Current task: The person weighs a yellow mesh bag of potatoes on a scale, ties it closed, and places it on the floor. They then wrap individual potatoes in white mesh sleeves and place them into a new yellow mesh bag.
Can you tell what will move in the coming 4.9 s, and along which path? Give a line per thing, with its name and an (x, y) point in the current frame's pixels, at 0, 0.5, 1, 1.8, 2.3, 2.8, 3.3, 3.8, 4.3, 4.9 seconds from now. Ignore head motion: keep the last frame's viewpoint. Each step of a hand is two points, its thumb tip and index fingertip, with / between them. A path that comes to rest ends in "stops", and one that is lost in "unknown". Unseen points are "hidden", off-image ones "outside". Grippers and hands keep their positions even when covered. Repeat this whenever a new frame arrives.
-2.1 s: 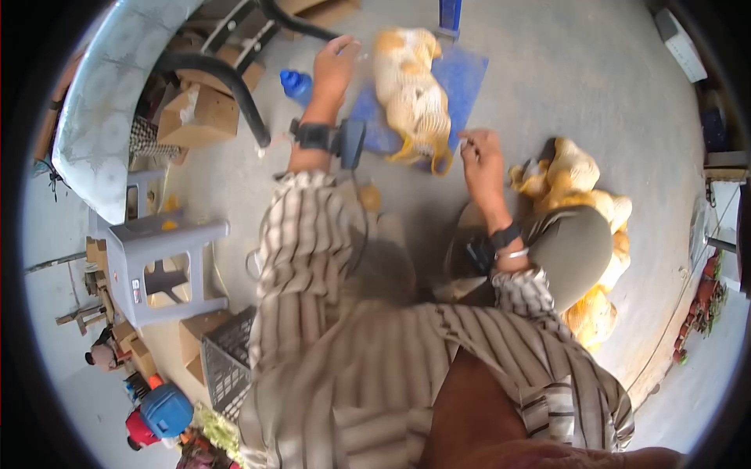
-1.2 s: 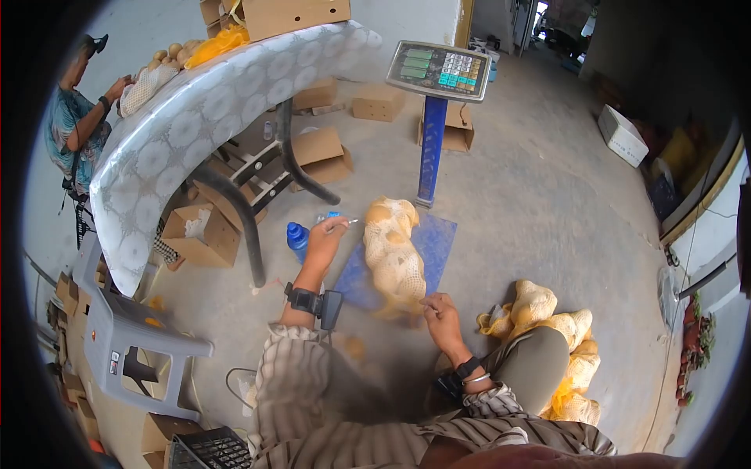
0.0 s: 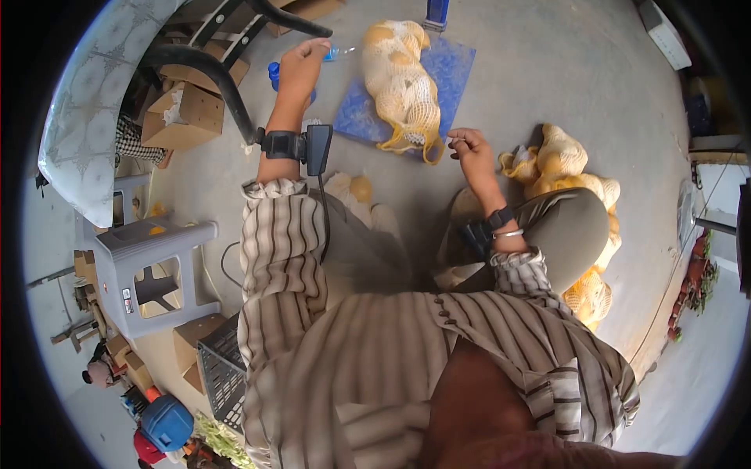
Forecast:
potato in white mesh sleeve: hidden hidden (429, 124) (420, 112) (418, 130) (440, 195) (422, 205) stops
potato in white mesh sleeve: hidden (305, 138) (305, 138) (305, 138) (305, 138) (305, 138) (305, 138) (310, 127) (321, 130) (431, 143)
left hand: (327, 44)/(329, 43) (383, 83)/(386, 79) (416, 135)/(418, 135) (435, 127)/(418, 119) (433, 142)/(406, 125) (449, 210)/(427, 190) (402, 149)/(396, 158) (315, 133)/(295, 123) (333, 138)/(307, 133) (435, 153)/(432, 137)
right hand: (454, 139)/(448, 135) (431, 169)/(426, 160) (437, 163)/(437, 145) (450, 142)/(448, 130) (454, 142)/(453, 130) (454, 140)/(454, 133) (449, 149)/(448, 138) (445, 147)/(447, 135) (446, 142)/(447, 131) (455, 144)/(452, 134)

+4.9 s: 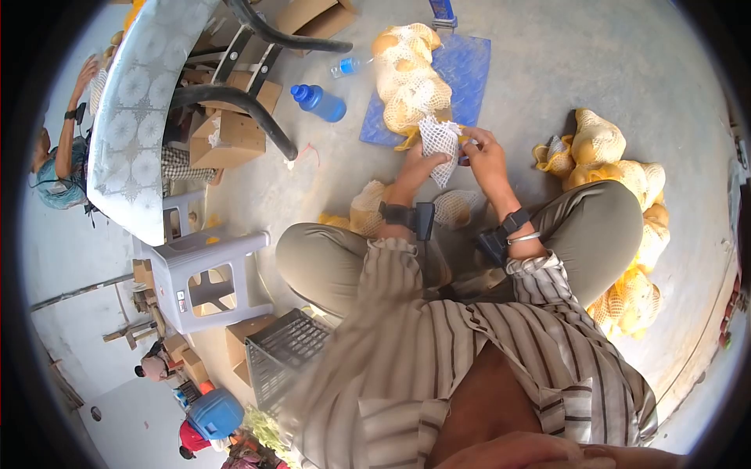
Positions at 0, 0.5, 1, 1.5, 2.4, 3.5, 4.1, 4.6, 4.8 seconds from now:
potato in white mesh sleeve: (440, 145) (441, 125) (429, 135) (441, 122) hidden hidden hidden hidden hidden
left hand: (446, 155)/(444, 139) (453, 126)/(439, 114) (441, 146)/(438, 133) (452, 138)/(444, 125) (433, 147)/(434, 161) (408, 151)/(393, 144) (425, 153)/(425, 156) (452, 180)/(450, 181) (453, 178)/(455, 181)
right hand: (465, 143)/(463, 133) (470, 140)/(464, 135) (460, 157)/(463, 156) (468, 156)/(473, 159) (466, 143)/(466, 143) (460, 154)/(460, 146) (450, 165)/(450, 157) (438, 159)/(442, 177) (446, 159)/(446, 165)

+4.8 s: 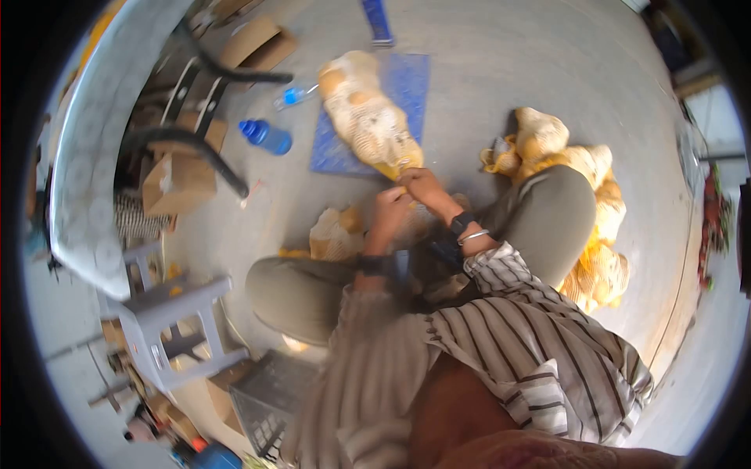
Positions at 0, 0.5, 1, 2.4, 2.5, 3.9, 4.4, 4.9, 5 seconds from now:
yellow mesh bag of potatoes: (366, 113) (394, 116) (591, 95) (573, 133) stops
yellow mesh bag of potatoes: (336, 234) (336, 234) (336, 234) (336, 234) (336, 234) (336, 234) (336, 234) (328, 277) (323, 282)
left hand: (408, 194)/(410, 196) (357, 131)/(376, 131) (527, 78)/(527, 86) (344, 143)/(352, 134) (307, 142)/(316, 130) (363, 341)/(360, 341) (367, 359)/(367, 357) (355, 322)/(361, 319) (352, 323)/(357, 321)
right hand: (399, 176)/(399, 182) (420, 156)/(417, 167) (624, 126)/(620, 136) (620, 173)/(612, 149) (568, 164)/(552, 140) (361, 245)/(355, 248) (373, 237)/(366, 241) (390, 228)/(382, 234) unknown

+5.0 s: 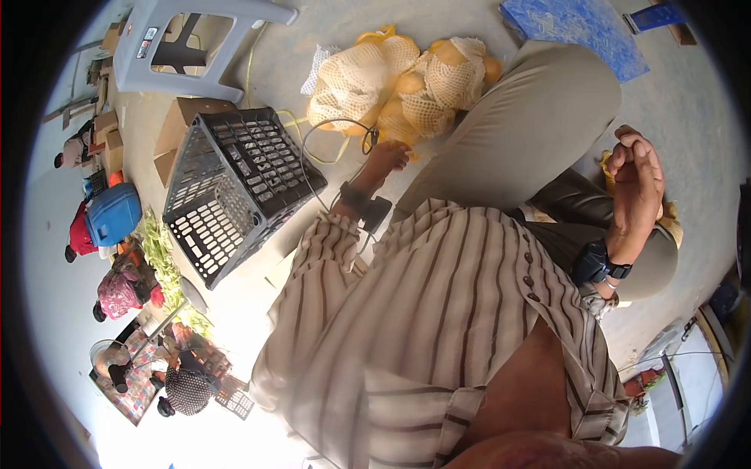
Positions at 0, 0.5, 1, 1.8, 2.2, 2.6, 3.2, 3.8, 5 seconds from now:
yellow mesh bag of potatoes: (439, 87) (453, 78) (460, 104) (466, 83) (464, 85) (474, 75) (453, 71) outside (614, 71)
left hand: (403, 147)/(407, 150) (422, 72)/(430, 76) (545, 73)/(547, 85) (427, 128)/(432, 74) (398, 155)/(391, 119) (469, 115)/(480, 79) (452, 41)/(465, 44) unknown

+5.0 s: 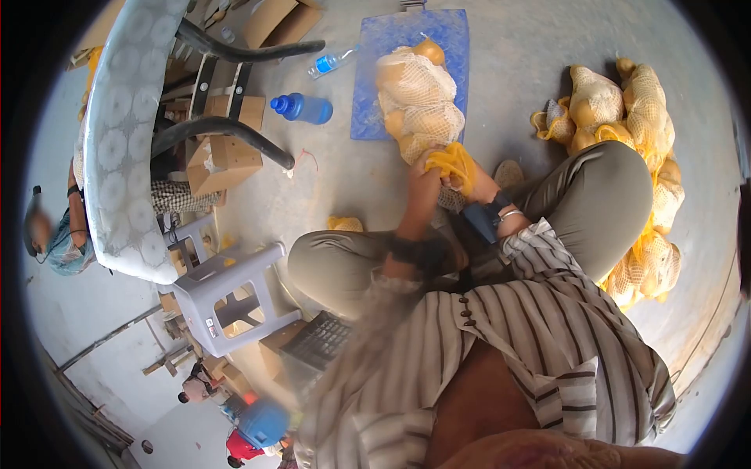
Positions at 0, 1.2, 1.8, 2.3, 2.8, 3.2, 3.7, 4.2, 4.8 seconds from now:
yellow mesh bag of potatoes: (419, 106) (407, 66) (399, 60) (394, 74) (394, 74) (394, 74) (394, 74) (390, 68) (399, 65)
left hand: (438, 166)/(445, 150) (422, 103)/(418, 98) (400, 100)/(383, 110) (406, 155)/(405, 156) (436, 172)/(430, 158) (441, 169)/(433, 155) (440, 160)/(434, 157) (417, 135)/(379, 114) (410, 131)/(412, 124)
right hand: (440, 173)/(429, 155) (442, 127)/(438, 118) (454, 142)/(450, 137) (473, 154)/(468, 153) (467, 168)/(464, 158) (468, 181)/(465, 165) (467, 163)/(466, 165) (460, 156)/(456, 155) (452, 128)/(439, 139)

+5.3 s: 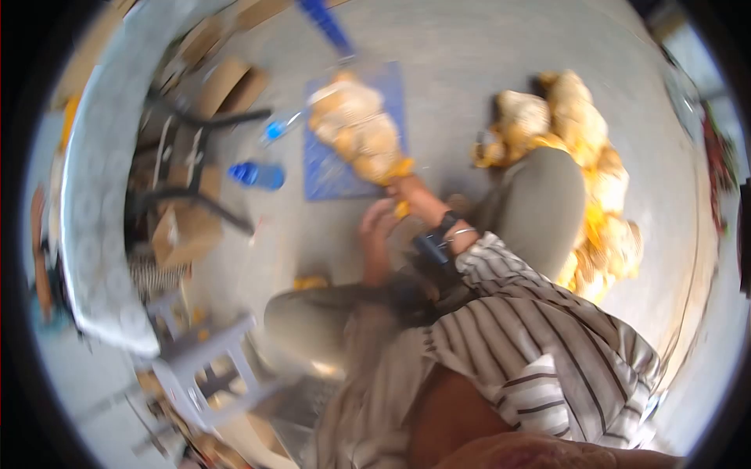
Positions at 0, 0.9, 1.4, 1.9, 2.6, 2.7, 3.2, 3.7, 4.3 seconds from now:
yellow mesh bag of potatoes: (356, 129) (483, 99) (628, 162) (612, 159) hidden hidden hidden hidden hidden
yellow mesh bag of potatoes: (305, 364) (305, 364) (305, 364) (305, 364) (305, 364) (305, 364) (305, 364) (302, 318) (285, 369)
left hand: (388, 216)/(387, 204) (463, 113)/(476, 109) (581, 99)/(555, 74) (397, 137)/(399, 111) (293, 379)/(289, 372) (319, 364)/(312, 360) (295, 308)/(279, 307) (293, 295)/(294, 295) (291, 338)/(295, 337)
right hand: (387, 180)/(387, 184) (519, 130)/(516, 145) (645, 148)/(638, 151) (585, 167)/(586, 171) (359, 200)/(347, 181) (351, 201)/(342, 185) (374, 173)/(368, 168) (378, 165)/(373, 162) (324, 259)/(317, 258)

